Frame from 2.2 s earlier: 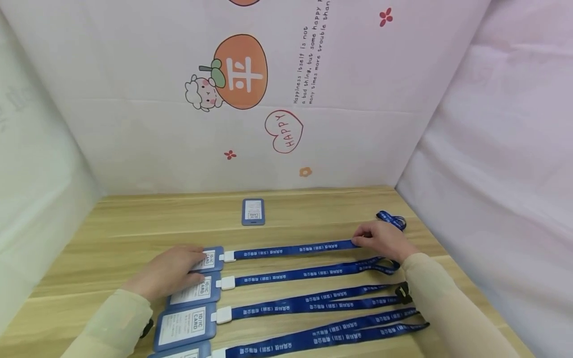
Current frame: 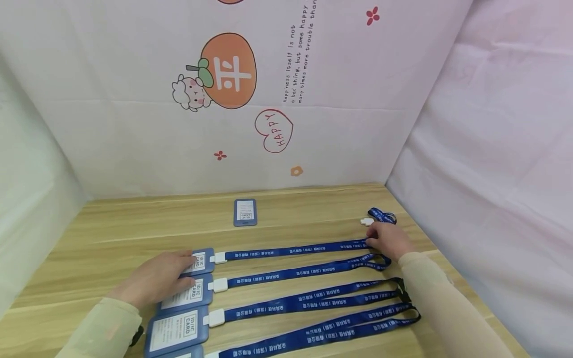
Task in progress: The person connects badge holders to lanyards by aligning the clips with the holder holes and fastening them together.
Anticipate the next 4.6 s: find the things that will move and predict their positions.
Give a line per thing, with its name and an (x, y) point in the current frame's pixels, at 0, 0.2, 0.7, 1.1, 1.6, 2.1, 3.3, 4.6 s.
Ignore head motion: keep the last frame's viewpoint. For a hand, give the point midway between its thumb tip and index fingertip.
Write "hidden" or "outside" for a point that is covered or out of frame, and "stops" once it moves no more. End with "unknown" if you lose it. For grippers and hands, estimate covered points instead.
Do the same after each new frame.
blue lanyard with white clip: (381, 217) (381, 217) (381, 217) (381, 217) (380, 230) (380, 234) (372, 217) (372, 228)
right hand: (373, 240) (373, 240) (374, 238) (377, 232) (381, 222) (376, 219) (373, 225) (376, 225)

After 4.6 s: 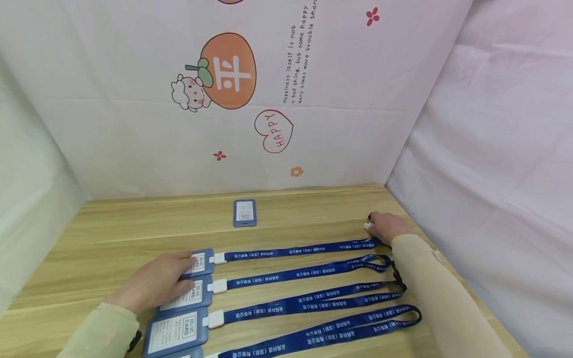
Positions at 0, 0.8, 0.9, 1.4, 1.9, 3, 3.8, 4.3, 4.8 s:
blue lanyard with white clip: (372, 229) (393, 240) (394, 240) (401, 236) (402, 226) (408, 227) (419, 202) (395, 205) (356, 227)
right hand: (376, 226) (388, 214) (390, 211) (410, 192) (438, 171) (455, 148) (485, 87) (430, 113) (371, 164)

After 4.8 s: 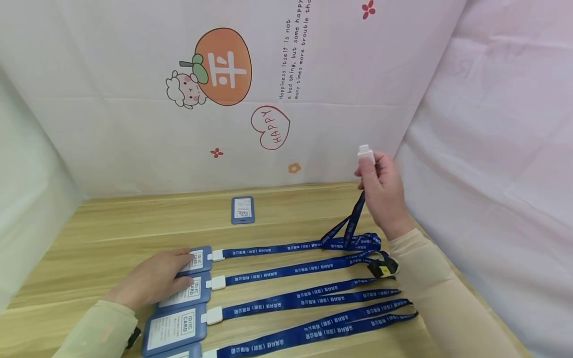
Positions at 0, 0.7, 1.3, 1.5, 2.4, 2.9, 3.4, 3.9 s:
blue lanyard with white clip: (353, 223) (342, 237) (336, 243) (335, 243) (334, 248) (332, 250) (331, 251) (328, 256)
blue badge holder: (243, 210) (243, 210) (243, 210) (243, 210) (244, 209) (243, 213) (234, 218) (229, 224)
left hand: (201, 269) (200, 266) (225, 246) (234, 241) (250, 229) (248, 238) (248, 238) (242, 241)
right hand: (367, 159) (346, 182) (340, 190) (339, 192) (335, 197) (333, 199) (328, 204) (321, 210)

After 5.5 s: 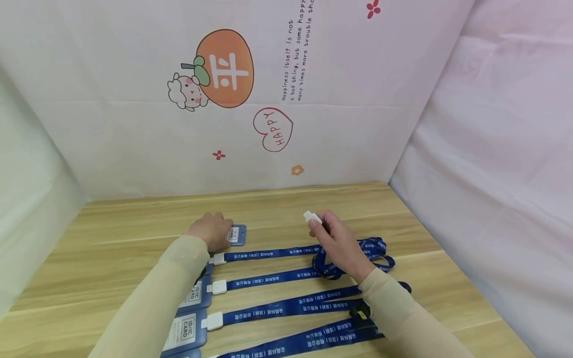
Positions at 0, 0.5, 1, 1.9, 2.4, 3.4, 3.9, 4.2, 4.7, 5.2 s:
blue lanyard with white clip: (329, 265) (329, 265) (329, 266) (326, 267) (323, 268) (321, 270) (320, 271) (319, 272) (318, 274) (317, 277)
blue badge holder: (229, 235) (228, 233) (228, 233) (226, 228) (229, 229) (234, 238) (239, 241) (244, 243) (249, 244) (253, 245)
left hand: (234, 236) (232, 237) (233, 236) (229, 222) (233, 219) (248, 239) (253, 239) (258, 241) (264, 242) (266, 243)
right hand: (316, 223) (314, 224) (314, 225) (311, 226) (309, 226) (303, 230) (303, 230) (301, 232) (296, 236) (292, 241)

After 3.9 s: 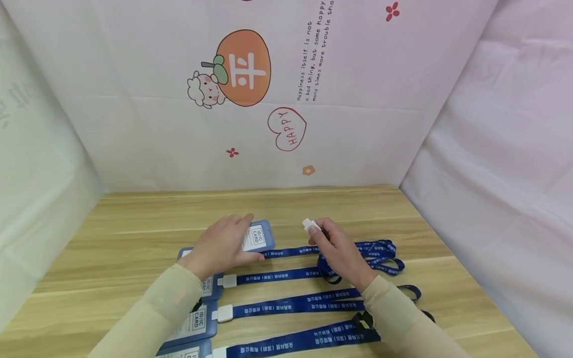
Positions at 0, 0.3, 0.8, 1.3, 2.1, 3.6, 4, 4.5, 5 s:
blue lanyard with white clip: (331, 271) (330, 271) (329, 273) (328, 275) (327, 277) stops
blue badge holder: (252, 238) (257, 239) (263, 241) (266, 242) (267, 241) (270, 245) (270, 246) (270, 249) (272, 252)
left hand: (265, 236) (271, 238) (276, 239) (279, 241) (278, 240) (283, 244) (283, 246) (285, 248) (286, 250)
right hand: (315, 229) (313, 231) (308, 235) (304, 239) (302, 242) (303, 247) (302, 248) (303, 252) (303, 255)

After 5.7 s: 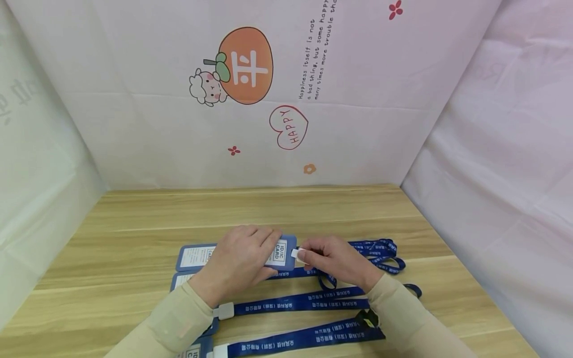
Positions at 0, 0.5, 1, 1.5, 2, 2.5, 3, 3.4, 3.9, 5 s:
blue lanyard with white clip: (328, 279) (330, 282) (330, 283) (326, 271) (342, 257) (325, 225) (336, 212) (335, 207) (328, 211) (320, 217)
blue badge holder: (274, 253) (275, 256) (274, 257) (271, 245) (261, 237) (252, 228) (240, 221) (230, 218) (217, 221) (213, 227)
left hand: (287, 252) (288, 255) (287, 256) (285, 246) (274, 237) (264, 229) (253, 221) (243, 219) (230, 222) (225, 227)
right hand: (304, 257) (304, 261) (303, 261) (305, 248) (316, 234) (330, 223) (347, 209) (356, 204) (362, 205) (371, 210)

